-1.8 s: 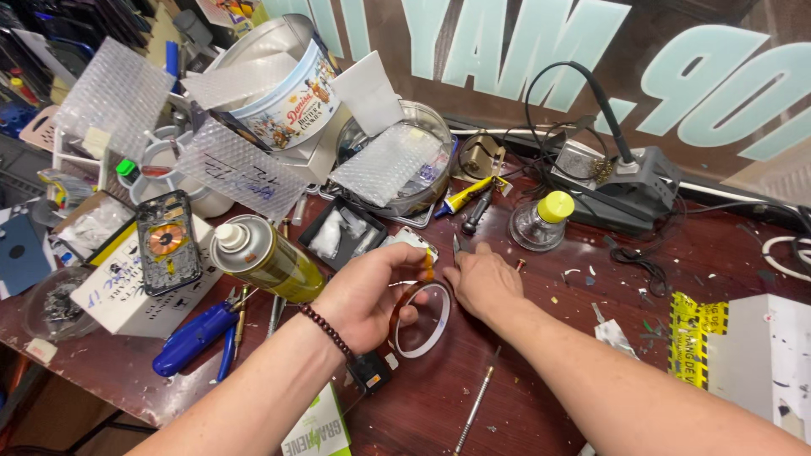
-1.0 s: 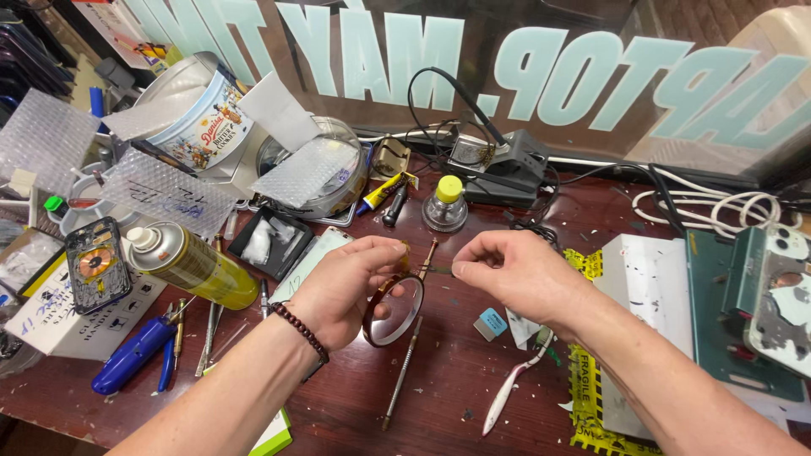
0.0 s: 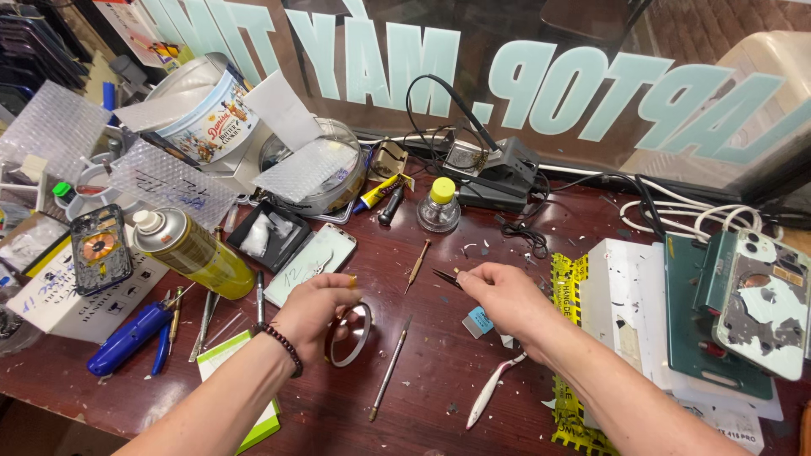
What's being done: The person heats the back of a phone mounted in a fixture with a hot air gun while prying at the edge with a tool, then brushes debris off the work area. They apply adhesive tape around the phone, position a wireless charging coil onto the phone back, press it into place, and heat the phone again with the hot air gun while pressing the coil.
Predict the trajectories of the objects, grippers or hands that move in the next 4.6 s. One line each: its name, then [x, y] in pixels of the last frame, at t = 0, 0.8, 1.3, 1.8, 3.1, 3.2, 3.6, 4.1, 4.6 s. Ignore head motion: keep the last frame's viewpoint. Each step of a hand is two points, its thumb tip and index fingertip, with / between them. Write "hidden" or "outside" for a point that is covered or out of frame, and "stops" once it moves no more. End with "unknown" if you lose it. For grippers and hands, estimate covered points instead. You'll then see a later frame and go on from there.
roll of amber tape: [348, 334] [306, 184] stops
black thread snips: [452, 281] [454, 274] [468, 149] hidden [475, 385] [475, 385] [475, 385] hidden hidden
small strip of amber tape: [352, 281] [295, 125] [421, 189] [432, 205] [423, 247] [447, 257] [585, 305] [769, 336] [744, 339]
left hand: [359, 289]/[355, 280] [311, 131]/[303, 120] [403, 194]/[422, 191] [422, 207]/[429, 210] [403, 255]/[423, 250] [422, 263]/[445, 260] [551, 305]/[587, 308] [696, 331]/[685, 316] [719, 328]/[698, 318]
right hand: [461, 277]/[460, 291] [457, 267]/[456, 286] [440, 174]/[438, 184] [457, 187]/[454, 184] [465, 283]/[470, 278] [475, 257]/[470, 254] [598, 308]/[597, 304] [793, 332]/[778, 329] [755, 330]/[744, 328]

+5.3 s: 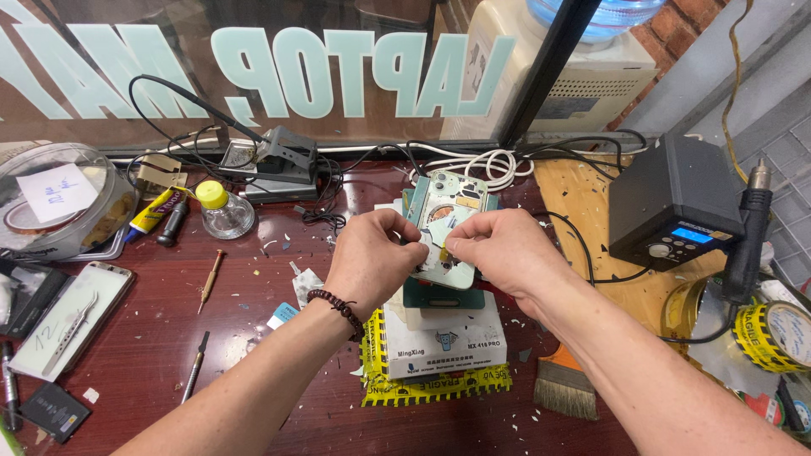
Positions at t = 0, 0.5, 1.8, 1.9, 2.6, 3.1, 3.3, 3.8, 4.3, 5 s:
left hand: [423, 250]/[413, 247] [422, 247]/[414, 244] [422, 249]/[413, 245] [422, 249]/[413, 243] [422, 248]/[413, 244] [434, 250]/[412, 242] [435, 251]/[412, 242] [440, 250]/[411, 242] [423, 241]/[412, 236] [433, 246]/[434, 232]
right hand: [447, 246]/[447, 250] [450, 245]/[449, 249] [448, 245]/[448, 248] [449, 244]/[448, 247] [448, 247]/[448, 249] [449, 248]/[449, 251] [450, 251]/[452, 250] [451, 248]/[463, 229] [517, 237]/[518, 232] [457, 251]/[456, 244]

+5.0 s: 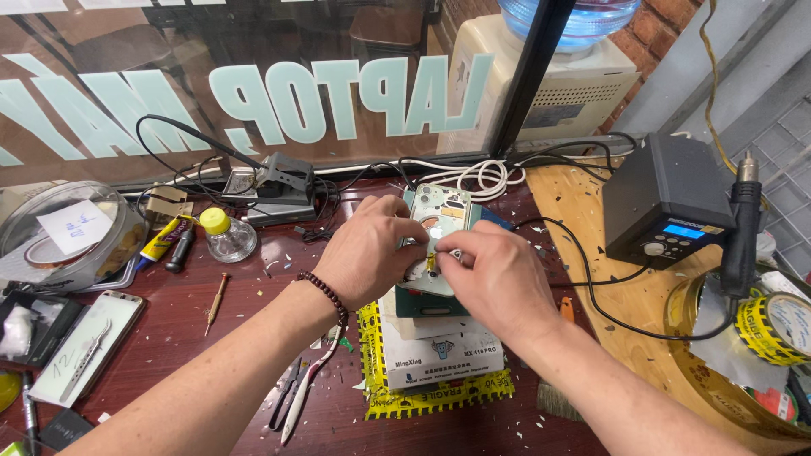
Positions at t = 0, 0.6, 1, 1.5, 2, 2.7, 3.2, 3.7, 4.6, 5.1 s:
left hand: [421, 254]/[422, 241] [423, 257]/[425, 244] [422, 256]/[424, 244] [421, 260]/[426, 239] [428, 253]/[414, 245] [414, 252]/[418, 244] [400, 247]/[383, 209] [426, 236]/[392, 212] [417, 231]/[400, 198] [425, 239]/[390, 179]
right hand: [443, 258]/[442, 251] [442, 281]/[441, 274] [440, 282]/[436, 265] [437, 287]/[433, 265] [447, 251]/[449, 231] [440, 255]/[421, 225] [435, 244]/[426, 226] [440, 239]/[433, 222] [444, 240]/[440, 224] [449, 239]/[440, 223]

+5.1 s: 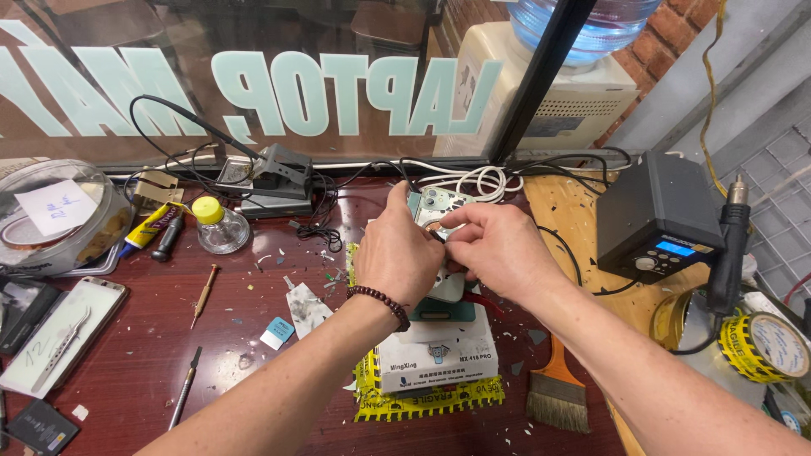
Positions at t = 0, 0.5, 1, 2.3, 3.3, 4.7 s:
left hand: [429, 244]/[397, 182] [428, 245]/[398, 183] [444, 240]/[393, 209] [419, 243]/[411, 235] stops
right hand: [452, 246]/[444, 229] [458, 245]/[449, 225] [445, 250]/[445, 229] [445, 249]/[452, 254] [465, 233]/[470, 241] [449, 245]/[446, 224]

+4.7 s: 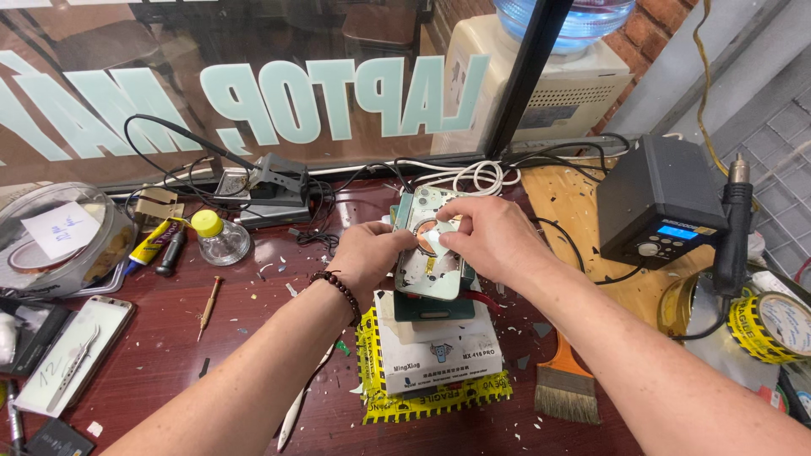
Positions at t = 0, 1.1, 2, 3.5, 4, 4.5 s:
left hand: [414, 238]/[409, 238] [409, 242]/[406, 240] [405, 241]/[406, 241] [380, 261]/[373, 245] [275, 273]/[264, 239] [305, 282]/[304, 302]
right hand: [444, 241]/[441, 220] [429, 283]/[427, 256] [429, 287]/[431, 266] [529, 274]/[524, 262] [519, 258]/[507, 235] [540, 315]/[542, 312]

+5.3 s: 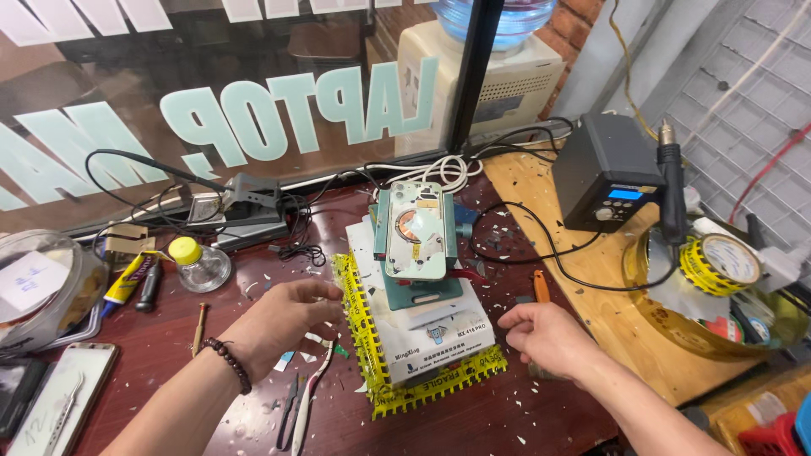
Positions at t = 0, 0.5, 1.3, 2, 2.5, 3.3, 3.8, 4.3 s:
slim metal craft knife: [202, 442] [202, 442] [202, 442] [321, 278] [468, 249] [457, 275] [444, 267] [436, 261]
left hand: [340, 310]/[342, 303] [268, 379]/[273, 357] [199, 359]/[189, 361] [293, 237]/[281, 243] [386, 223]/[370, 213] [410, 234]/[384, 207] [410, 237]/[389, 209] [412, 240]/[389, 210]
right hand: [508, 338]/[503, 330] [499, 285]/[491, 269] [486, 216]/[478, 225] [425, 214]/[419, 210] [459, 269]/[461, 239] [454, 284]/[445, 263] stops

